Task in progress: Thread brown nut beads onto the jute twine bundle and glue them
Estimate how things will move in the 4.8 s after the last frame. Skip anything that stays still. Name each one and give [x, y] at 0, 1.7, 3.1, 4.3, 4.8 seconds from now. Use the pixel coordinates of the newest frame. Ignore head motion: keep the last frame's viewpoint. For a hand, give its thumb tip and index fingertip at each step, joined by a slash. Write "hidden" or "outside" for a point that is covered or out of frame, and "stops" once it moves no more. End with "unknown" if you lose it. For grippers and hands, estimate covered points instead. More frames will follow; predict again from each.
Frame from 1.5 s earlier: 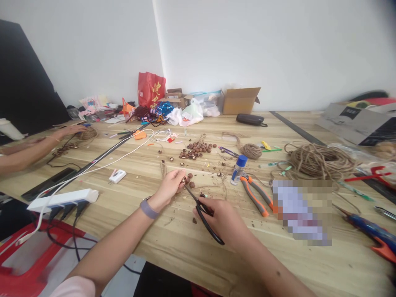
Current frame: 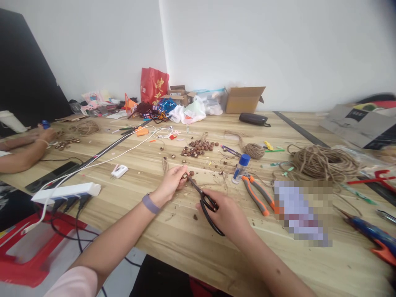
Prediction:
right hand: [200, 204]/[199, 199] [199, 203]/[199, 210] [210, 201]/[204, 192] [206, 202]/[205, 196] [198, 203]/[201, 211]

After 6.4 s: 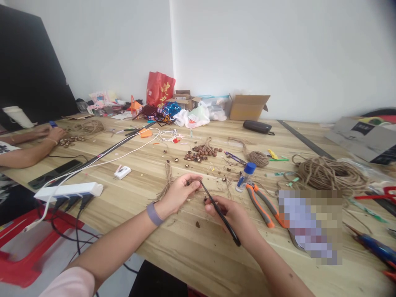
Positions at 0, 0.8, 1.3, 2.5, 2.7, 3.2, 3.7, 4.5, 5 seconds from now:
black-handled scissors: [218, 210] [216, 218] [221, 225] [217, 217] [215, 213] [213, 217] [221, 208] stops
brown nut bead: hidden hidden [193, 187] hidden hidden [180, 192] stops
left hand: [202, 182]/[201, 178] [199, 184]/[196, 192] [194, 189]/[193, 197] [196, 181]/[194, 197] [191, 174]/[191, 187] [181, 174]/[184, 170] [190, 162]/[194, 165] [204, 159]/[200, 162] unknown
right hand: [204, 205]/[205, 210] [203, 204]/[206, 220] [209, 207]/[206, 226] [205, 204]/[204, 222] [201, 207]/[203, 218] [202, 213]/[205, 216] [217, 206]/[219, 206] [218, 203]/[220, 203] [218, 203]/[220, 202]

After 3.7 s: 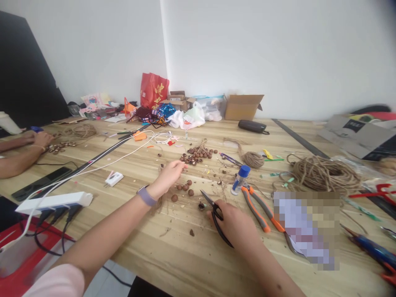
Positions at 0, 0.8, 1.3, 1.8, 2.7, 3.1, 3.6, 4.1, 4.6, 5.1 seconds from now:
black-handled scissors: [216, 214] [217, 211] [218, 211] [217, 211] [215, 213] [215, 212] [218, 203] [222, 202] [216, 208] [216, 208]
blue-capped glue bottle: [240, 180] [240, 180] [240, 180] [240, 180] [240, 180] [240, 180] [240, 180] [240, 180] [240, 179] [233, 154]
brown nut bead: hidden hidden hidden hidden hidden hidden [195, 182] [192, 189] [202, 217] [203, 223]
left hand: [184, 166]/[188, 169] [199, 162]/[196, 165] unknown
right hand: [212, 211]/[215, 211] [213, 208]/[215, 207] [213, 208]/[216, 207] [213, 209]/[215, 208] [212, 212]/[212, 209] [212, 212]/[212, 209] [215, 201]/[217, 197] [226, 206]/[227, 196] [235, 179]/[250, 171] [228, 153]/[232, 154]

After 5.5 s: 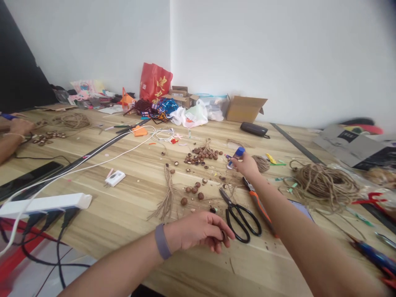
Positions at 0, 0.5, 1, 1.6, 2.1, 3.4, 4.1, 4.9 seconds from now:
orange and grey pliers: [257, 201] [257, 201] [257, 201] [257, 201] [257, 201] [276, 197] [231, 218] [286, 204]
blue-capped glue bottle: [236, 158] [221, 156] stops
brown nut bead: [222, 236] [226, 258] [225, 260] [226, 264] [223, 246] [211, 202] [218, 208] [210, 202]
dark open nut shell: [213, 210] [213, 210] [213, 210] [212, 211] [216, 186] [223, 180] stops
left hand: [222, 241]/[233, 240] [224, 263]/[237, 269] [224, 263]/[237, 273] [226, 270]/[236, 276] [224, 252]/[232, 251] [213, 203]/[216, 199] [223, 208]/[222, 205] [211, 198]/[214, 196]
right hand: [232, 159]/[233, 159] [219, 159]/[221, 159] [219, 161]/[220, 161] [217, 215]/[208, 211] [217, 189]/[213, 184] [278, 201]/[252, 190] [223, 239]/[221, 201] [262, 205]/[256, 189]

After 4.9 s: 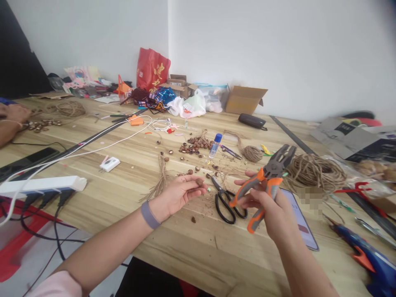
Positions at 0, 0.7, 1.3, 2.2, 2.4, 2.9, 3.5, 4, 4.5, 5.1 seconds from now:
orange and grey pliers: [265, 181] [217, 187] [221, 187] [218, 190] [219, 191] [216, 190] [235, 182] [220, 187] [219, 189] [217, 191]
left hand: [201, 182]/[203, 180] [200, 183]/[197, 178] [205, 187]/[202, 180] [210, 191]/[205, 184] [211, 192]/[206, 185] [205, 187]/[200, 183] [201, 186]/[201, 179] [209, 191]/[204, 183] [210, 192]/[204, 186] [206, 189]/[200, 185]
right hand: [248, 187]/[245, 174] [225, 196]/[224, 177] [227, 195]/[228, 178] [226, 197]/[228, 183] [225, 198]/[224, 186] [222, 200]/[222, 193] [241, 191]/[240, 173] [232, 199]/[227, 175] [230, 196]/[227, 183] [223, 200]/[222, 192]

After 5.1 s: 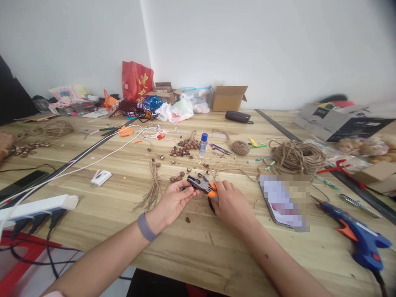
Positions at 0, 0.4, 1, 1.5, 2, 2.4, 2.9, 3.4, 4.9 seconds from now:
orange and grey pliers: [209, 189] [209, 190] [209, 187] [209, 188] [209, 189] [219, 182] [210, 186] [209, 188] [208, 189]
right hand: [215, 197]/[214, 189] [215, 197]/[214, 193] [221, 190]/[214, 174] [218, 191]/[215, 181] [216, 197]/[214, 189] [221, 187]/[220, 176] [222, 191]/[215, 172] [221, 192]/[214, 175] [219, 188]/[214, 183]

